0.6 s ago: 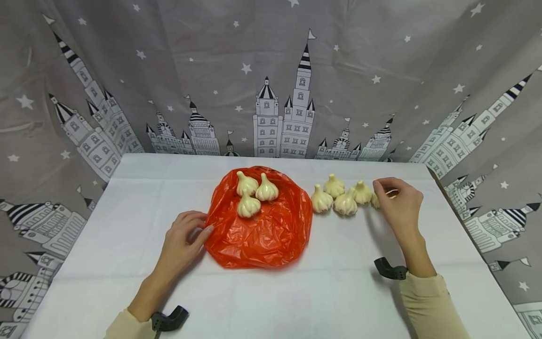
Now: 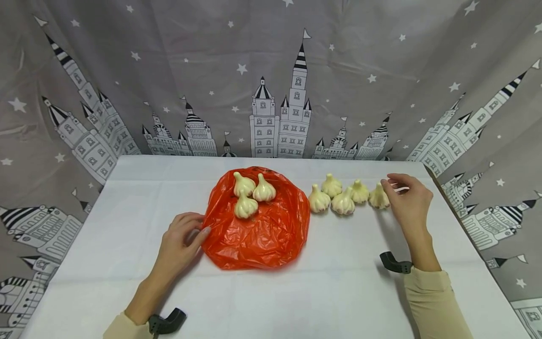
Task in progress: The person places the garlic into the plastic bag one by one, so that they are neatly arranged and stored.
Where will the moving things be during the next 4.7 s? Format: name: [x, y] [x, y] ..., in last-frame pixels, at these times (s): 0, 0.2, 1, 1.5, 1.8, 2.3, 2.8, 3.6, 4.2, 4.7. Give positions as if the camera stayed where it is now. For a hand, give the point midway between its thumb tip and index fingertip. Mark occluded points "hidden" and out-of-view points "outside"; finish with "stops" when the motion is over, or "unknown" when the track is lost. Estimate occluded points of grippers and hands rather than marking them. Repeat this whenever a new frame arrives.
white garlic bulb: [379, 198] [379, 198] [376, 198] [384, 191] [381, 189] [367, 191] [338, 201] [311, 205] [273, 215] [242, 214]
right hand: [376, 177] [374, 179] [370, 185] [379, 178] [377, 176] [362, 177] [333, 185] [303, 191] [262, 198] [233, 197]

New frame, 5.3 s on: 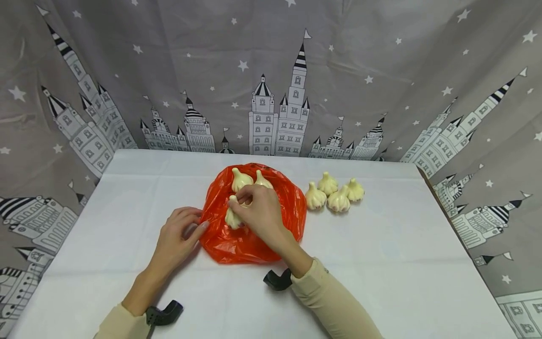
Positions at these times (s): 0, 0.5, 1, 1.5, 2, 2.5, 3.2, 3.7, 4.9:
right hand: [223, 199] [222, 210] [226, 200] [233, 198] [253, 196] [284, 196] [331, 187] [336, 187] [339, 186]

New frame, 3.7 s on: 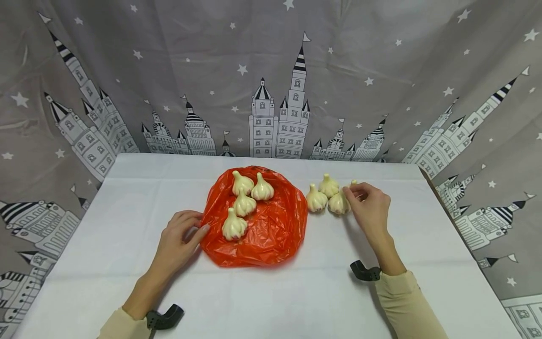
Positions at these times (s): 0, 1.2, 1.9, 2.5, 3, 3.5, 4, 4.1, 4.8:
white garlic bulb: [339, 203] [342, 201] [328, 199] [315, 198] [298, 201] [270, 204] [261, 210] [261, 212] [263, 215]
right hand: [337, 189] [339, 188] [325, 186] [311, 185] [293, 188] [264, 190] [252, 195] [251, 198] [259, 191]

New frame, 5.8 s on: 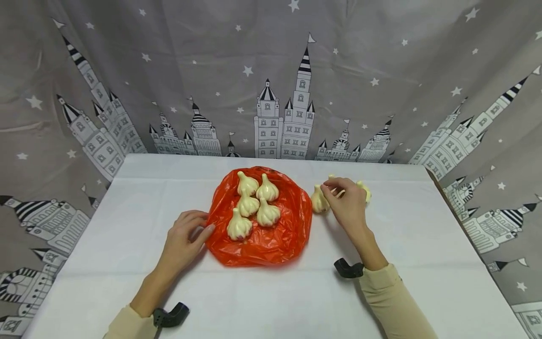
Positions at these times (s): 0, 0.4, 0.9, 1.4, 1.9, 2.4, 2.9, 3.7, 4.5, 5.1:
white garlic bulb: [318, 201] [318, 201] [320, 197] [315, 193] [290, 191] [282, 195] [283, 202] stops
right hand: [312, 185] [307, 189] [313, 186] [307, 182] [282, 179] [274, 184] [272, 191] [279, 185] [337, 177] [347, 182]

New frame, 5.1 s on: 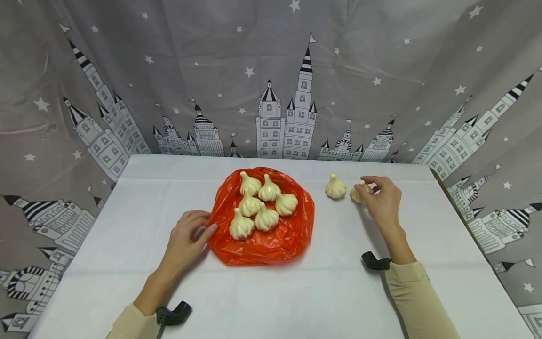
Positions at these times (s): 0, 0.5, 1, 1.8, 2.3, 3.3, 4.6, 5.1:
white garlic bulb: [359, 193] [362, 190] [352, 190] [296, 219] [287, 231] stops
right hand: [349, 182] [354, 178] [343, 176] [283, 207] [273, 217] [282, 206] [329, 175] [321, 175]

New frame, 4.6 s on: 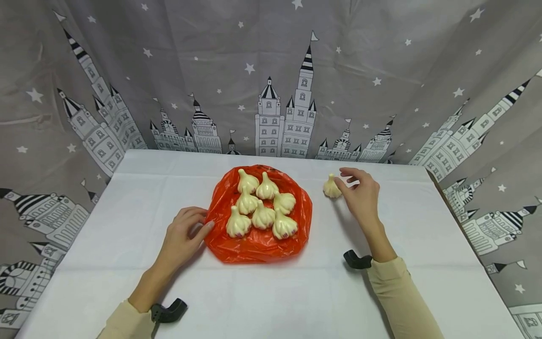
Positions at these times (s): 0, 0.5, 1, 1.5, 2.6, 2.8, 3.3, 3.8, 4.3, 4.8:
white garlic bulb: [332, 187] [330, 188] [329, 187] [319, 189] [267, 228] [260, 234] [256, 243] stops
right hand: [327, 174] [319, 174] [319, 174] [308, 175] [255, 214] [250, 220] [243, 231] [242, 230] [250, 216] [274, 194]

